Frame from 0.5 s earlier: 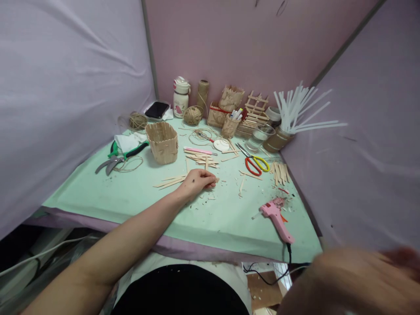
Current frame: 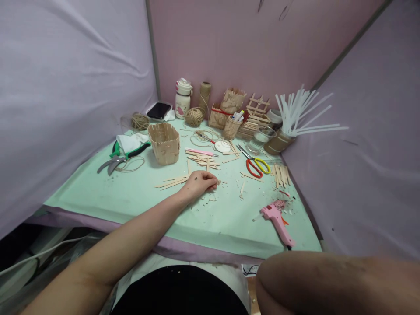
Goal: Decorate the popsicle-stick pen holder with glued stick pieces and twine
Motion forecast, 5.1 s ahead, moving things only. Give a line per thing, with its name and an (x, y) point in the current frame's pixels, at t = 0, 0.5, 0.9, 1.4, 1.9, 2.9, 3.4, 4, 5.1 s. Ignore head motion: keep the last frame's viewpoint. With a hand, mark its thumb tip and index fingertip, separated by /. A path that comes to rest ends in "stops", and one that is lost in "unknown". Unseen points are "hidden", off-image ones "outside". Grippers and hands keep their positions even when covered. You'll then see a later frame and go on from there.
small wooden stick decoration: (219, 183) (219, 181) (219, 182) (220, 181) (220, 181) (221, 182) (220, 183) (219, 181) (196, 183)
left hand: (221, 181)/(219, 182) (219, 180)/(217, 180) (221, 180)/(218, 182) (223, 178)/(219, 180) (220, 179)/(219, 180) (222, 180)/(220, 183) (223, 182)/(220, 184) (222, 178)/(217, 181) (196, 181)/(194, 185)

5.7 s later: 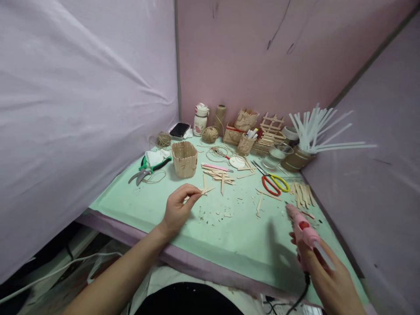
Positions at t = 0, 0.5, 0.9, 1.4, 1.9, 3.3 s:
pink hot glue gun: (305, 233) (263, 230) (256, 232) (250, 241) (246, 234) (251, 240)
small wooden stick decoration: (205, 192) (211, 216) (209, 218) (201, 210) (201, 204) (204, 219)
left hand: (200, 194)/(201, 195) (201, 218)/(209, 219) (200, 219)/(206, 219) (195, 213)/(196, 212) (198, 202)/(197, 204) (196, 221)/(202, 222)
right hand: (297, 240)/(291, 235) (267, 238)/(250, 243) (261, 241)/(245, 247) (253, 259)/(241, 249) (248, 247)/(236, 243) (257, 251)/(241, 255)

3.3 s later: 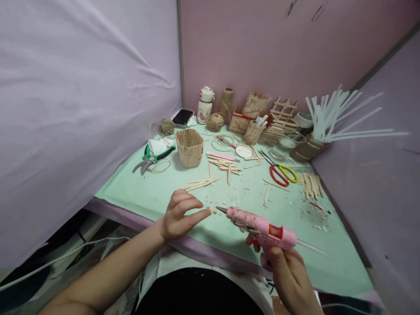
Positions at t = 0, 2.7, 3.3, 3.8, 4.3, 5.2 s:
popsicle-stick pen holder: (190, 149) (190, 149) (190, 149) (190, 149) (189, 150) (183, 160)
pink hot glue gun: (262, 232) hidden (295, 239) stops
small wooden stick decoration: (213, 210) (186, 165) (184, 155) (186, 158) (201, 152) (175, 151)
left hand: (204, 211)/(211, 213) (185, 165)/(183, 167) (182, 155)/(181, 156) (185, 159)/(184, 159) (180, 158)/(185, 142) (176, 158)/(173, 153)

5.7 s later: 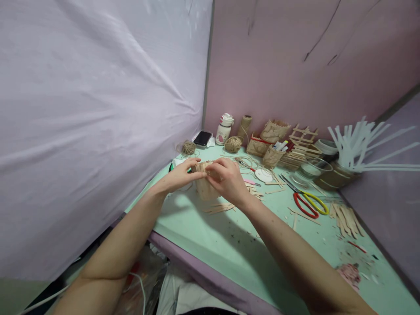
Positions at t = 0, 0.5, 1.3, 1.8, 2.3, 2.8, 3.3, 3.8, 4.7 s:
popsicle-stick pen holder: (207, 183) (208, 186) (210, 186) (209, 186) (212, 186) (212, 187) (212, 186) (212, 185) (209, 170)
right hand: (207, 174)/(206, 173) (206, 174)/(207, 174) (212, 176)/(212, 180) (214, 176)/(214, 179) (212, 178)/(224, 165) (212, 178)/(226, 164) (211, 178)/(226, 164) (213, 177)/(226, 164) (234, 180)/(240, 172)

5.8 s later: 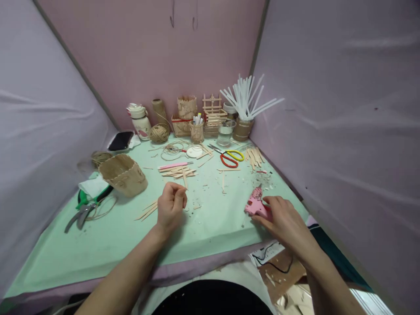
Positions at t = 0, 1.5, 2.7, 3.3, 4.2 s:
left hand: (181, 189)/(182, 199) (151, 168)/(155, 170) (196, 188)/(192, 185) (195, 190)/(192, 183) (195, 186)/(192, 184)
right hand: (254, 213)/(259, 204) (217, 179)/(215, 177) (199, 184)/(199, 179) (197, 186)/(200, 178) (217, 175)/(219, 173)

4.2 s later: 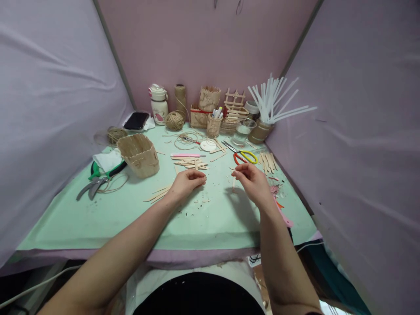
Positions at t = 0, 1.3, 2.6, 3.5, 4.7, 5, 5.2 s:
short wooden stick piece: (205, 179) (209, 182) hidden hidden (215, 179) stops
left hand: (209, 178)/(205, 176) (209, 183)/(210, 181) (233, 189)/(234, 194) (231, 186)/(232, 185) (217, 179)/(211, 173) stops
right hand: (234, 172)/(236, 171) (240, 169)/(237, 172) (258, 182)/(256, 185) (247, 186)/(244, 189) (219, 174)/(218, 176) stops

